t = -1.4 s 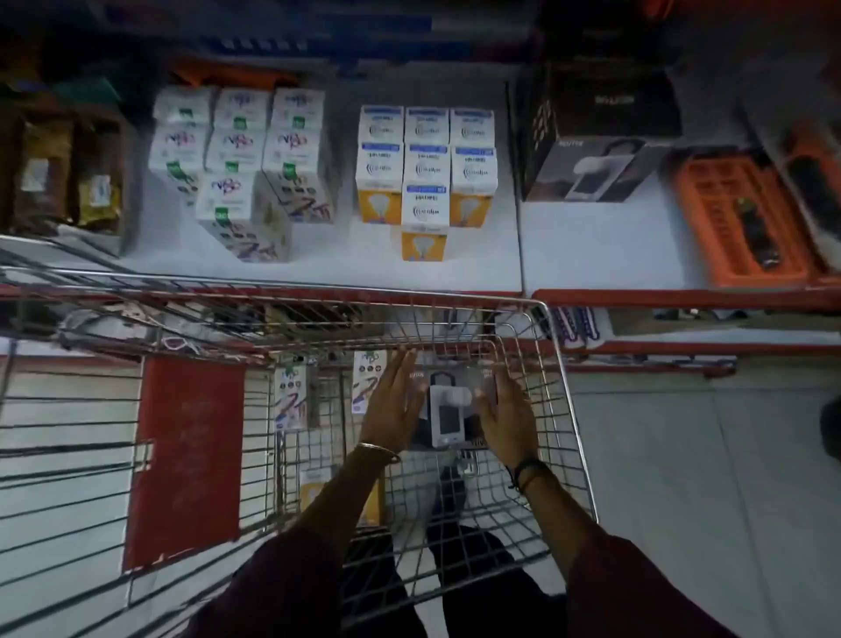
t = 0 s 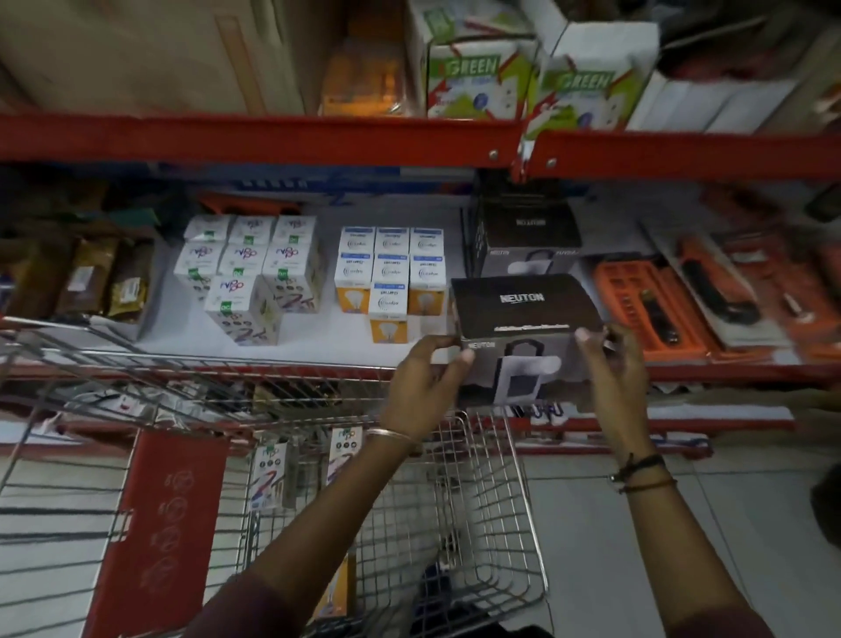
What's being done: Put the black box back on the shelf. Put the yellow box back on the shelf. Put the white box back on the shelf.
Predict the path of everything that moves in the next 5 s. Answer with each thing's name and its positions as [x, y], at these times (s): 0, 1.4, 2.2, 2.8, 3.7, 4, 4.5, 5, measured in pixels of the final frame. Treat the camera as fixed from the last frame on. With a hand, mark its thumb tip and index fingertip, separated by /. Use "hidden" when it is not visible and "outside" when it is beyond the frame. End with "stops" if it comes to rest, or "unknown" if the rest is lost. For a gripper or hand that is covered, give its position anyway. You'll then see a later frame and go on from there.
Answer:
black Neuton box: [528, 339] [565, 312] stops
yellow and white bulb box: [273, 569] [273, 569] [274, 586] [272, 473] [342, 308] stops
yellow and white bulb box: [336, 588] [336, 588] [325, 585] [353, 476] [425, 310] [425, 311] [433, 310] [433, 310]
left hand: [471, 351]/[463, 339] [308, 525]/[293, 500] [283, 583]/[281, 543] [277, 489]/[288, 434] [321, 333]/[337, 295] [326, 332]/[341, 291] [261, 412]/[265, 378] [266, 510]/[269, 451]
right hand: [576, 334]/[584, 321] [349, 511]/[359, 484] [317, 575]/[334, 532] [341, 501]/[356, 444] [439, 325]/[431, 289] [441, 323]/[432, 286] [372, 380]/[375, 355] [340, 477]/[347, 426]

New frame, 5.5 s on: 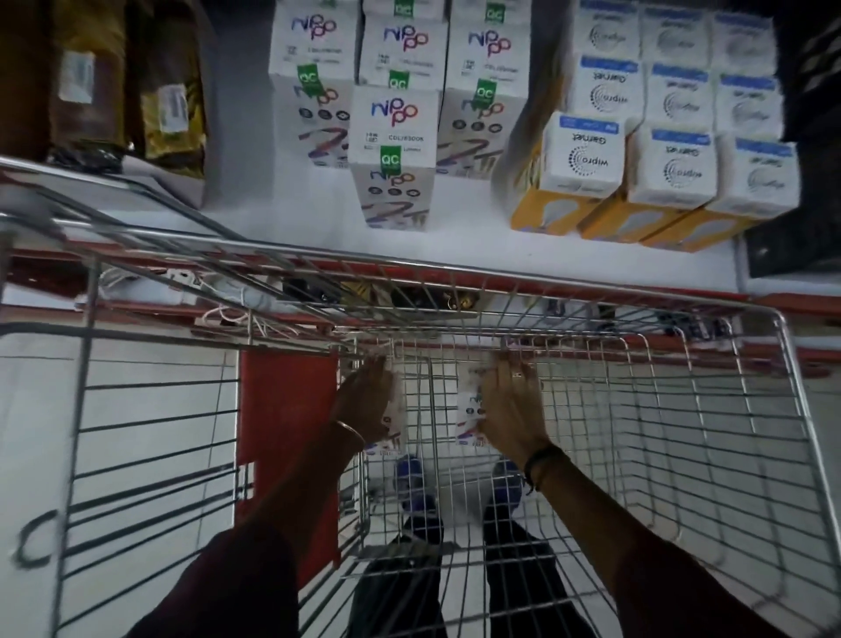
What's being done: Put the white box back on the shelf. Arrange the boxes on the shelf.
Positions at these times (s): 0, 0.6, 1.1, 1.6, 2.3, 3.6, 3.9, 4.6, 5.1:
yellow and white bulb box: [572, 174] [572, 174] [572, 174] [572, 174] [572, 174] [572, 174] [572, 174] [589, 169] [599, 171]
white Nippo box: [386, 405] [388, 401] [229, 137] [277, 139] [299, 139] [305, 139] stops
white Nippo box: [472, 403] [512, 389] [585, 119] [487, 125] [489, 143] [479, 154] stops
left hand: [392, 431]/[383, 367] [383, 422]/[391, 326] [242, 214]/[216, 19] [274, 191]/[282, 72] [336, 181]/[233, 65] [308, 152]/[272, 168] [567, 231]/[573, 222] [596, 163]/[536, 182] [600, 170]/[551, 178]
right hand: [474, 448]/[489, 388] [506, 435]/[516, 343] [574, 186]/outside [485, 163]/[500, 1] [492, 196]/[520, 146] [516, 167]/[492, 195] [722, 237]/[674, 254] [728, 186]/[669, 218] [726, 180]/[684, 200]

